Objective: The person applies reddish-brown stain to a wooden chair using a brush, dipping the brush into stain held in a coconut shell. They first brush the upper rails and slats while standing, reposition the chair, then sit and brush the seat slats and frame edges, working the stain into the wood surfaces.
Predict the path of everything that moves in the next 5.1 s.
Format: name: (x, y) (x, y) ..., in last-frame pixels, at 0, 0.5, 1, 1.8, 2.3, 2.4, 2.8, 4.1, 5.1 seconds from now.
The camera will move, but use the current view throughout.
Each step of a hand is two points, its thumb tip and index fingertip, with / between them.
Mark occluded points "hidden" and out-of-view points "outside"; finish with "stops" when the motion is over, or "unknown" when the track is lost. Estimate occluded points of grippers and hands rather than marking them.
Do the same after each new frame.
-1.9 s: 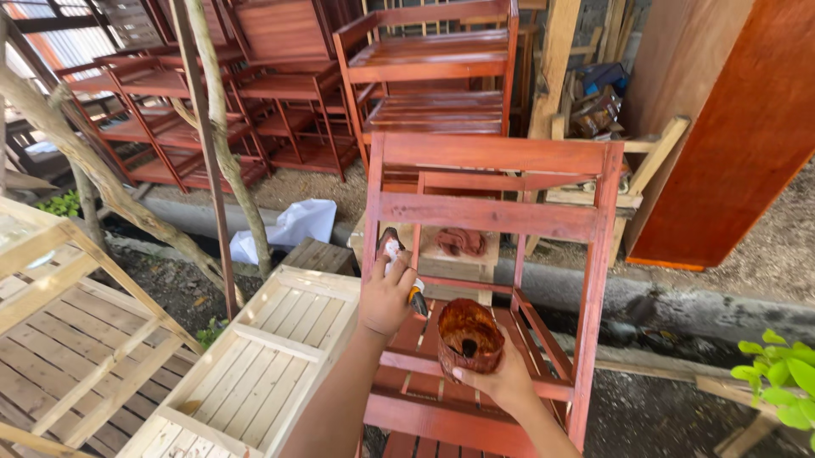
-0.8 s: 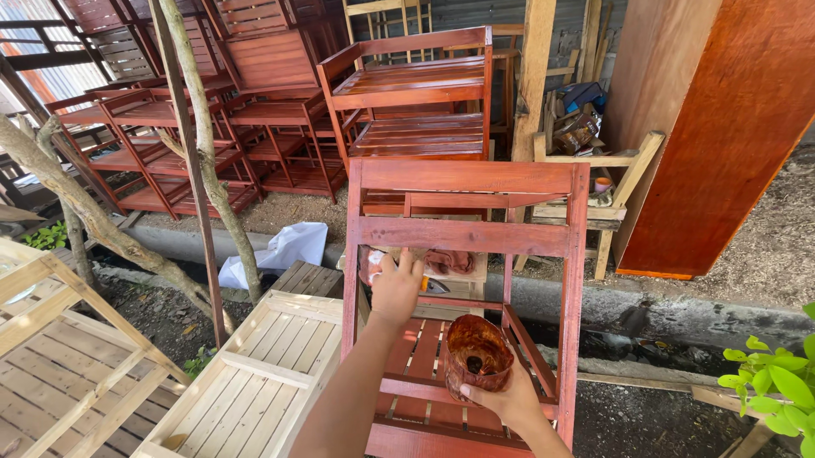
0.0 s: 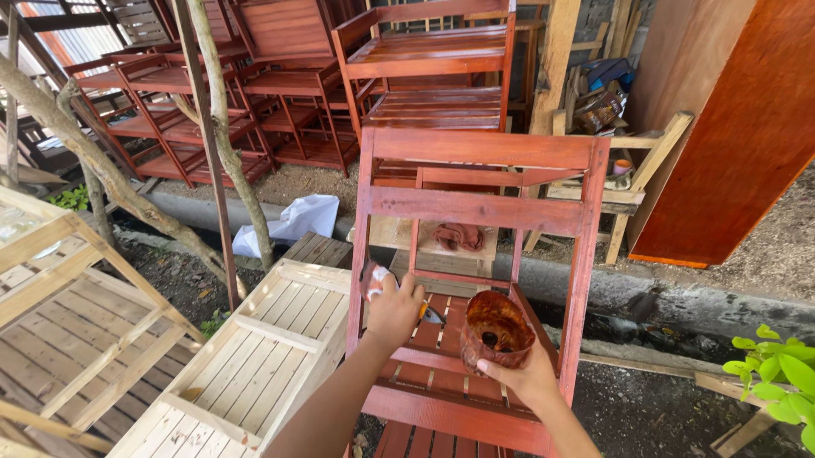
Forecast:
paintbrush with white-wrapped handle: (388, 289) (421, 305) (418, 264) (418, 281) (408, 312) (412, 327) (413, 351) (255, 408) outside
reddish-brown stain cup: (497, 332) (514, 343) (514, 337) (514, 345) (476, 342) (460, 344) (424, 340) (273, 405) outside
left hand: (413, 304)/(413, 297) (411, 313)/(410, 302) (402, 269)/(406, 256) (414, 295)/(411, 290) (419, 332)/(418, 308) (421, 348)/(421, 324) (409, 354)/(420, 344) (277, 441)/(232, 378) outside/(132, 450)
right hand: (481, 364)/(502, 323) (498, 373)/(518, 333) (498, 368)/(517, 331) (496, 379)/(517, 335) (457, 376)/(490, 322) (438, 381)/(469, 322) (399, 381)/(425, 320) (265, 454)/(288, 380) outside/(184, 454)

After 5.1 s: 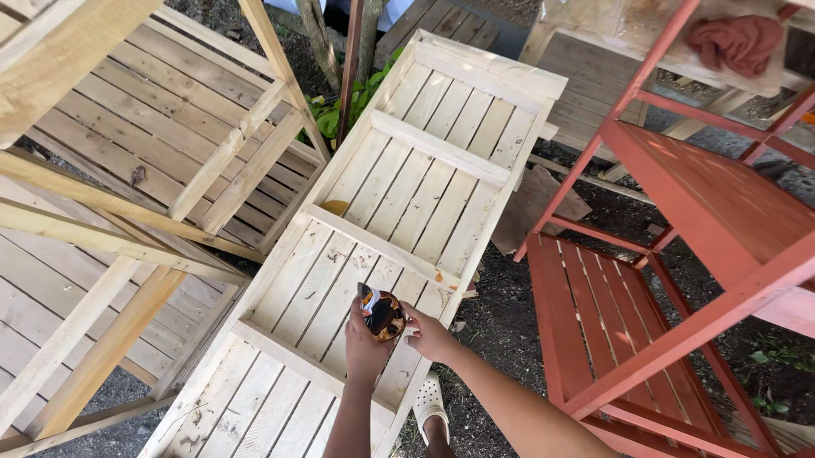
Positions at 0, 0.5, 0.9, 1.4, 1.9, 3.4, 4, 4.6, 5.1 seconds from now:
paintbrush with white-wrapped handle: (373, 307) (383, 320) stops
reddish-brown stain cup: (383, 317) (396, 331) stops
red-stained slatted wooden shelf rack: (675, 254) (675, 254) (675, 254) (675, 254) (770, 182) (774, 312) (770, 361) (783, 401) (783, 401)
left hand: (399, 333)/(355, 291) (408, 347)/(350, 321) (591, 264)/(584, 228) outside outside outside outside outside outside
right hand: (401, 340)/(397, 294) (441, 321)/(444, 298) (592, 242)/(594, 224) outside outside outside outside outside outside

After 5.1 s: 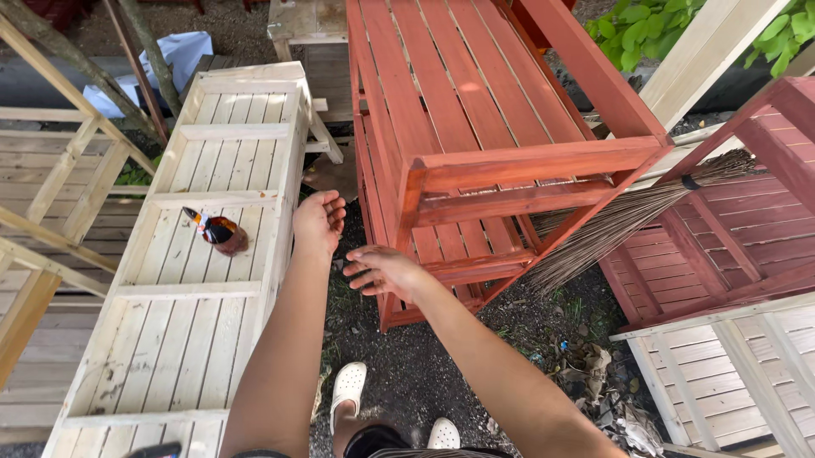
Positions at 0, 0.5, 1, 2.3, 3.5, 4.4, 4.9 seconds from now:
red-stained slatted wooden shelf rack: (478, 159) (478, 159) (465, 151) (517, 156) (528, 158) (568, 154) (572, 153)
left hand: (327, 187)/(336, 185) (359, 114)/(360, 126) (399, 104)/(399, 118) (543, 48)/(549, 64) (503, 60)/(524, 62) (551, 56)/(574, 54) (555, 48)/(577, 59)
right hand: (352, 249)/(344, 254) (381, 144)/(376, 158) (399, 155)/(396, 159) (590, 118)/(594, 136) (560, 154)/(576, 126) (592, 104)/(620, 112) (637, 155)/(639, 141)

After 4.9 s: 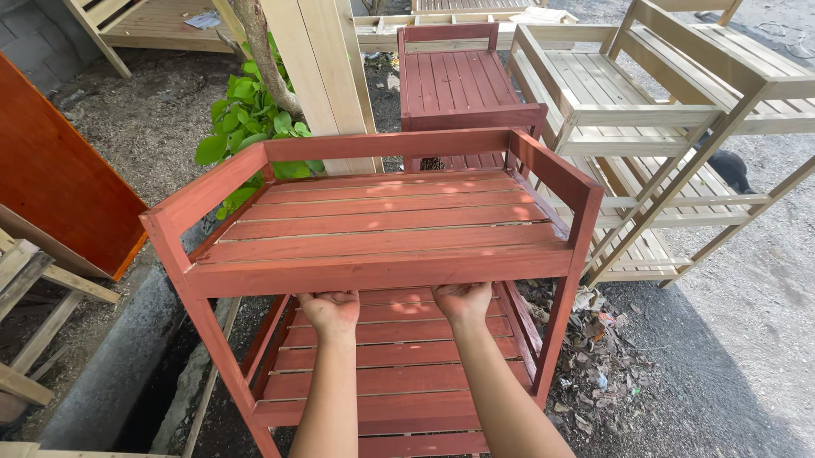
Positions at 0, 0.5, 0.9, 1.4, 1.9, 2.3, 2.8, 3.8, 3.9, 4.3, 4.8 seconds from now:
red-stained slatted wooden shelf rack: (388, 293) (389, 325) stops
left hand: (292, 279)/(317, 261) (303, 286)/(336, 282) (340, 327)/(332, 321) (307, 424)/(297, 422) outside outside outside outside outside outside outside
right hand: (484, 258)/(466, 250) (443, 283)/(419, 281) (406, 307)/(385, 308) (322, 437)/(320, 422) outside outside outside outside outside outside outside

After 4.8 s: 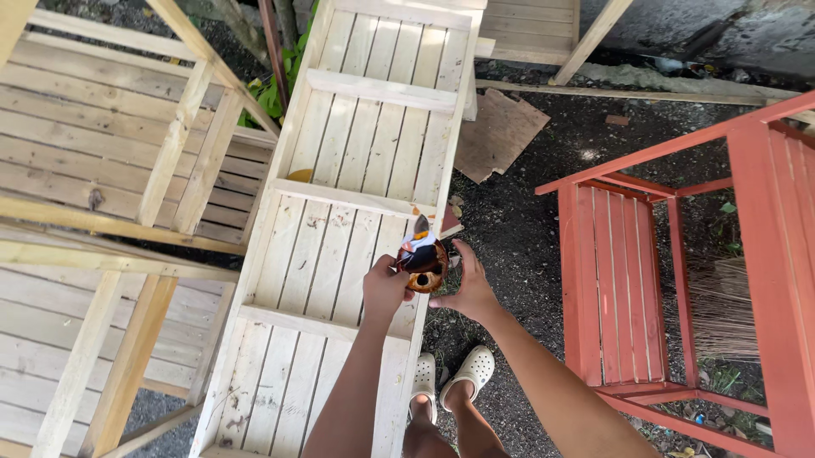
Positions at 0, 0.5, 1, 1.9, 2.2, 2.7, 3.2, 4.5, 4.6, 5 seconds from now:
paintbrush with white-wrapped handle: (418, 246) (582, 242) (749, 291) (769, 258) (710, 249) (625, 224) (604, 241) (638, 261) (642, 262) (620, 208)
reddish-brown stain cup: (424, 265) (573, 264) (728, 286) (731, 266) (693, 253) (623, 231) (601, 221) (619, 250) (637, 249) (642, 240)
left hand: (404, 276)/(405, 268) (579, 271)/(569, 214) (737, 289)/(772, 284) (752, 254)/(774, 250) (704, 246)/(721, 247) (623, 235)/(634, 224) (597, 242)/(607, 241) (634, 259)/(649, 266) (637, 264)/(651, 266) (601, 214)/(620, 217)
right hand: (430, 304)/(456, 239) (559, 291)/(607, 238) (701, 301)/(770, 271) (711, 264)/(779, 254) (670, 258)/(723, 243) (606, 246)/(646, 220) (579, 241)/(614, 213) (605, 259)/(634, 244) (619, 256)/(646, 243) (627, 247)/(659, 237)

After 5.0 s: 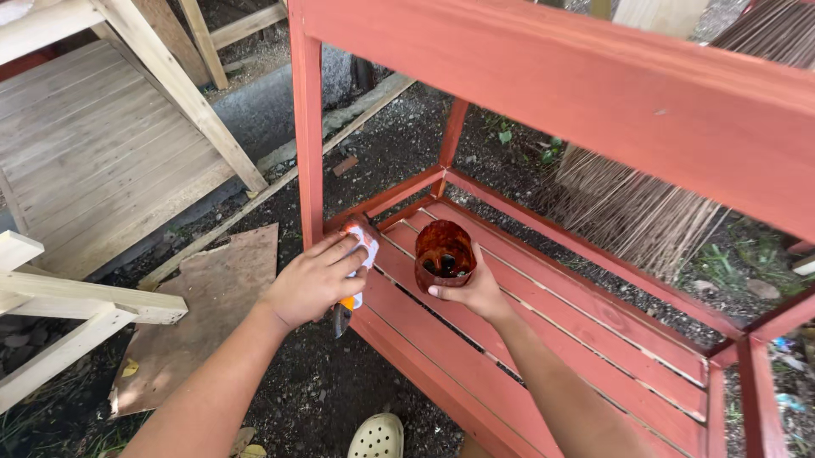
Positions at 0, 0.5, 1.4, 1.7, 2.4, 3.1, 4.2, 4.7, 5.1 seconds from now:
paintbrush with white-wrapped handle: (357, 261) (353, 260) (325, 280) (356, 259) (423, 226) (451, 218) (385, 288) (483, 230) (480, 222)
reddish-brown stain cup: (444, 257) (430, 260) (457, 267) (470, 269) (513, 267) (530, 279) (514, 280) (586, 303) (593, 305)
left hand: (342, 294)/(360, 275) (338, 294)/(352, 277) (324, 305)/(325, 301) (345, 288)/(354, 282) (425, 228)/(425, 231) (455, 216)/(454, 218) (374, 284)/(380, 279) (488, 234)/(496, 219) (473, 227)/(484, 214)
right hand: (431, 288)/(450, 236) (417, 293)/(435, 238) (444, 299)/(461, 251) (454, 301)/(472, 257) (495, 297)/(512, 260) (509, 309)/(533, 269) (496, 313)/(511, 273) (557, 330)/(582, 293) (563, 330)/(593, 296)

